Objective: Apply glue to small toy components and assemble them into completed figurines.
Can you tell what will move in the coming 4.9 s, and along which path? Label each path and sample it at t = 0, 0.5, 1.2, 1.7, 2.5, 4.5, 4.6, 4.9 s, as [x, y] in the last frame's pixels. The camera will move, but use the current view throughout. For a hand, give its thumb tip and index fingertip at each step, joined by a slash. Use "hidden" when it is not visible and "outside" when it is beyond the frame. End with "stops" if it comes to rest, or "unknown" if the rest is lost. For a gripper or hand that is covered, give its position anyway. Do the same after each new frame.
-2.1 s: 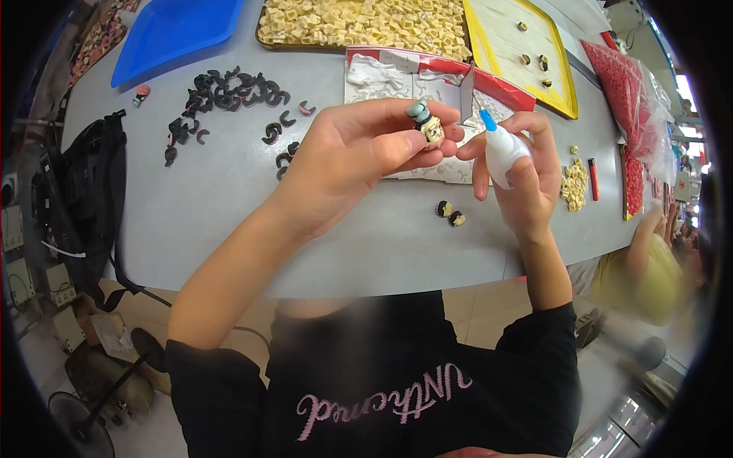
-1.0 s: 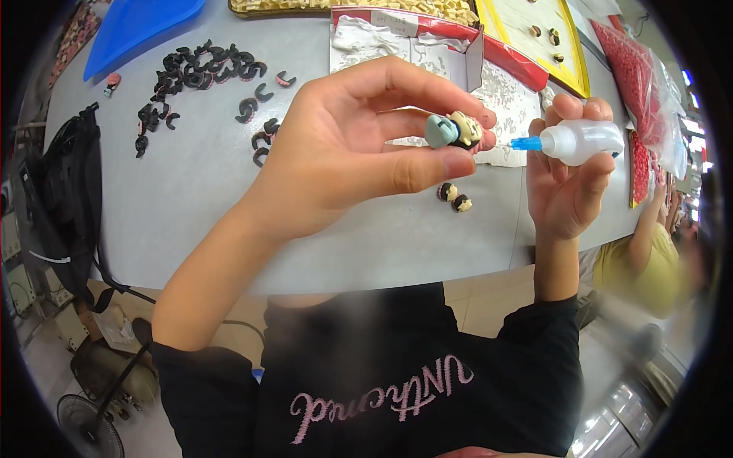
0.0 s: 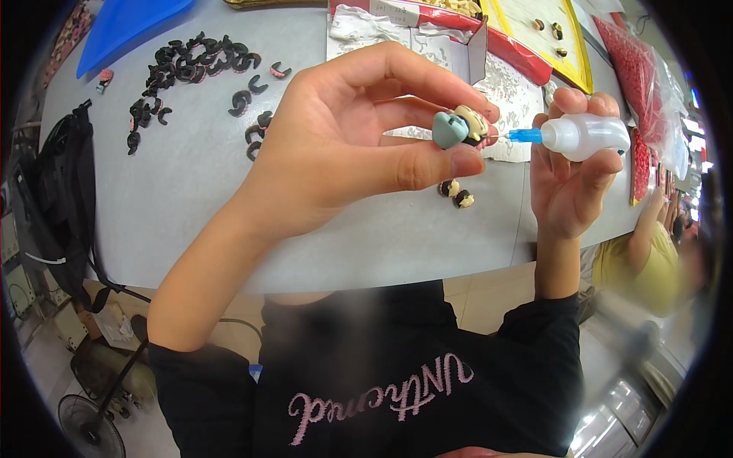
small figurine with teal hat and pink base: [462, 128] [462, 130] [460, 131] [461, 133] [458, 131] [385, 41] [379, 41] [390, 70]
white glue bottle with blue nozzle: [580, 136] [580, 139] [582, 144] [582, 144] [580, 142] [483, 183] stops
crumpled white tissue: hidden [552, 94] [552, 94] [552, 94] [552, 94] [564, 103] [563, 104] [603, 69]
left hand: [470, 168]/[463, 95] [467, 168]/[460, 99] [459, 170]/[460, 104] [463, 171]/[459, 104] [460, 168]/[459, 99] [380, 60]/[398, 46] [382, 59]/[400, 45] [396, 83]/[408, 69]
right hand: [622, 166]/[583, 88] [620, 169]/[586, 96] [619, 177]/[588, 101] [619, 174]/[589, 101] [620, 171]/[587, 97] [550, 105]/[557, 91] [551, 105]/[558, 92] [570, 75]/[579, 51]

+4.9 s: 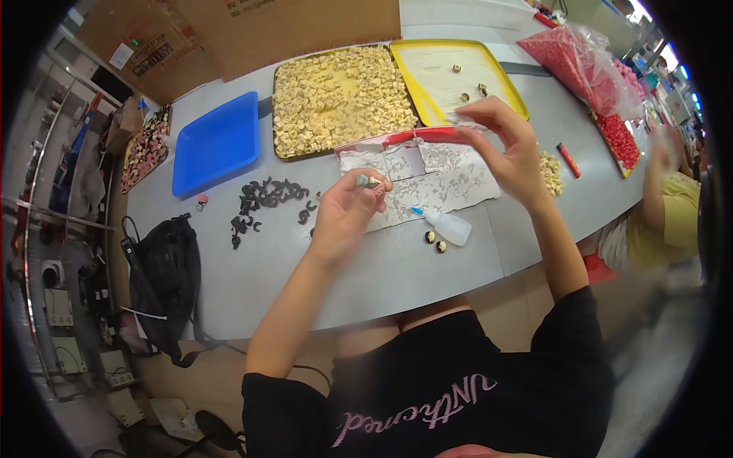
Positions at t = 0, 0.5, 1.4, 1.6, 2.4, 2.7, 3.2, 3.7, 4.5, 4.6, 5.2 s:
small figurine with teal hat and pink base: [370, 184] [392, 209] [392, 204] [395, 201] [406, 205] [408, 206] [409, 210] [412, 217] [415, 212] [415, 214] [415, 225]
crumpled white tissue: [467, 123] [429, 171] [425, 198] [421, 202] [423, 188] [419, 190] [421, 186] [426, 206] [443, 197] [442, 198] [438, 210]
left hand: [371, 191]/[381, 179] [395, 215]/[400, 204] [396, 213]/[397, 195] [393, 207]/[402, 197] [388, 200]/[412, 202] [390, 197]/[417, 210] [393, 198]/[419, 211] [391, 192]/[415, 227] [420, 248]/[400, 198] [421, 251]/[401, 200] [425, 260]/[404, 214]
right hand: [464, 136]/[462, 117] [426, 180]/[422, 160] [421, 202]/[417, 184] [419, 207]/[413, 192] [423, 192]/[416, 178] [437, 196]/[418, 184] [438, 198]/[418, 184] [428, 229]/[415, 198] [422, 228]/[416, 198] [422, 231]/[416, 200] [422, 245]/[417, 214]

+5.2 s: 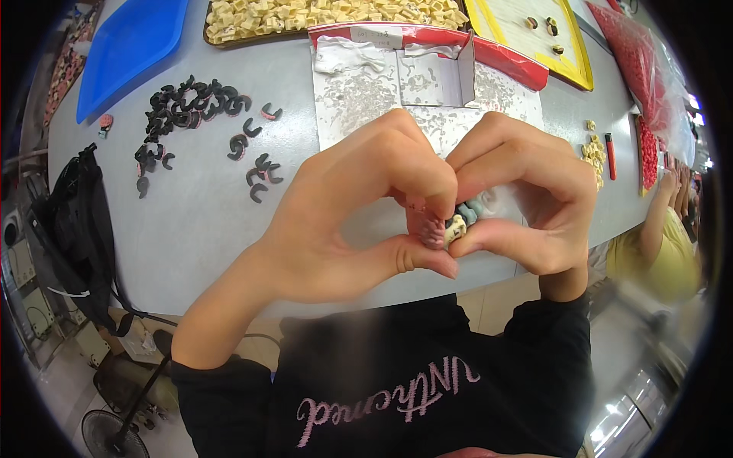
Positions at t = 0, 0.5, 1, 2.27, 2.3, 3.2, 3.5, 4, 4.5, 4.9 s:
small figurine with teal hat and pink base: [451, 224] [450, 222] [402, 166] [449, 209] [449, 210] [436, 188] [438, 181] [431, 183] [435, 174] [447, 199]
crumpled white tissue: [490, 197] [494, 194] [476, 147] [480, 208] [476, 208] [494, 200] [486, 197] [466, 191] [498, 193] [493, 229]
left hand: [451, 291]/[446, 210] [452, 264]/[446, 217] [411, 202]/[385, 147] [463, 242]/[440, 216] [461, 242]/[442, 217] [455, 219]/[431, 192] [446, 206]/[438, 187] [441, 196]/[430, 175] [422, 193]/[436, 184] [436, 209]/[426, 206]
right hand: [452, 261]/[458, 199] [456, 233]/[456, 196] [462, 171]/[464, 106] [472, 219]/[480, 204] [470, 220]/[477, 204] [469, 201]/[488, 183] [459, 194]/[460, 175] [463, 189]/[465, 176] [465, 171]/[470, 166] [479, 217]/[493, 213]

